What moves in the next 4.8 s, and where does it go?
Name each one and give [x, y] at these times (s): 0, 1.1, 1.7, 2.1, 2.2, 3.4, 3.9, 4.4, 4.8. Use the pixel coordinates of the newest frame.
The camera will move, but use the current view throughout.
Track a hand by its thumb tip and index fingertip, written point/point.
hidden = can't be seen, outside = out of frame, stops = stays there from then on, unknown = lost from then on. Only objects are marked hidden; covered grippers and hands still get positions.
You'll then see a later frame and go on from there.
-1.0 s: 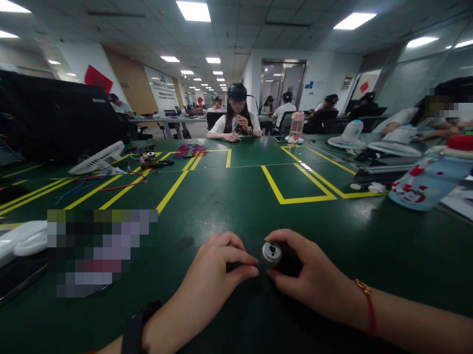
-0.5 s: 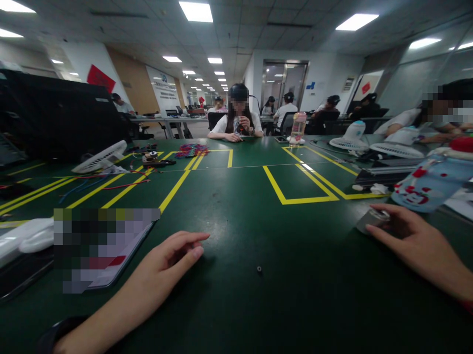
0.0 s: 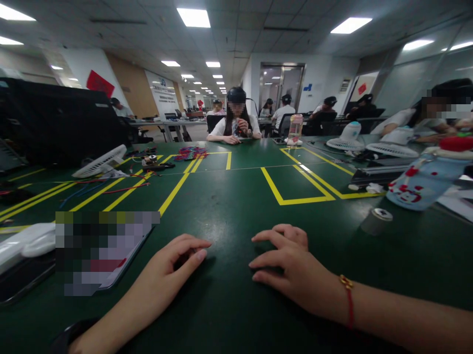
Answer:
small silver cylindrical motor: [376, 221] [376, 221] [376, 221] [369, 220] [364, 218] [273, 257] [372, 222] stops
right hand: [262, 273]/[256, 261] [386, 212]/[379, 207] [380, 215]/[382, 210] [372, 222]/[377, 212] [361, 225]/[364, 210] [276, 274]/[272, 247] [363, 229]/[367, 209] [266, 271]/[260, 260] [379, 213]/[378, 209]

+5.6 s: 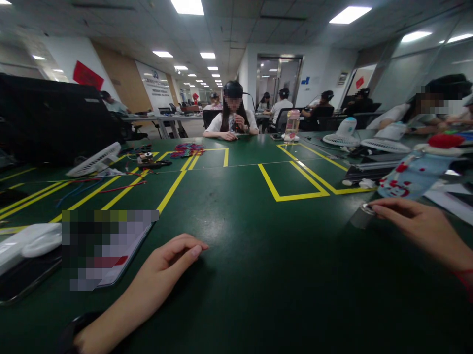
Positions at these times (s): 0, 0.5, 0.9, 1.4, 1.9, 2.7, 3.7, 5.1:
small silver cylindrical motor: [363, 215] [363, 215] [363, 215] [362, 214] [259, 241] [260, 246] [365, 215] [367, 215]
left hand: [202, 247]/[208, 251] [202, 247]/[210, 251] [203, 245]/[209, 251] [203, 244]/[209, 250] [214, 242]/[220, 245] [247, 251]/[252, 251] [200, 242]/[205, 244] [202, 246]/[206, 248]
right hand: [378, 209]/[374, 207] [376, 208]/[369, 204] [374, 207]/[369, 204] [362, 219]/[364, 205] [270, 252]/[264, 230] [264, 268]/[262, 223] [358, 219]/[372, 197] [385, 209]/[387, 206]

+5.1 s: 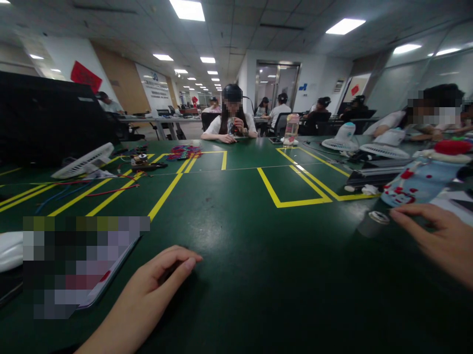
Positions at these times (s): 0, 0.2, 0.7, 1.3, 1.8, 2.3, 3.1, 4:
small silver cylindrical motor: [373, 224] [373, 224] [373, 224] [373, 224] [370, 224] [265, 255] [264, 258] [382, 219]
left hand: [196, 260]/[201, 262] [196, 262]/[201, 263] [195, 262]/[199, 263] [196, 259]/[201, 263] [196, 259]/[202, 262] [197, 259]/[202, 262] [248, 268]/[253, 263] [195, 263]/[201, 265]
right hand: [393, 218]/[393, 214] [391, 218]/[389, 213] [394, 217]/[391, 214] [388, 220]/[387, 214] [380, 221]/[376, 213] [279, 270]/[261, 238] [268, 279]/[257, 247] [276, 267]/[267, 241]

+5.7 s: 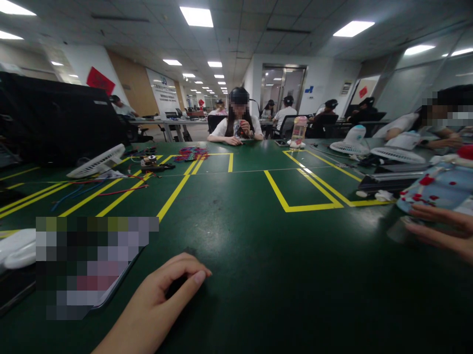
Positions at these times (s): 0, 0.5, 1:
small silver cylindrical motor: [402, 229] [269, 263] [269, 262]
left hand: [205, 273]/[210, 284] [208, 271]/[215, 279] [267, 249]/[272, 253]

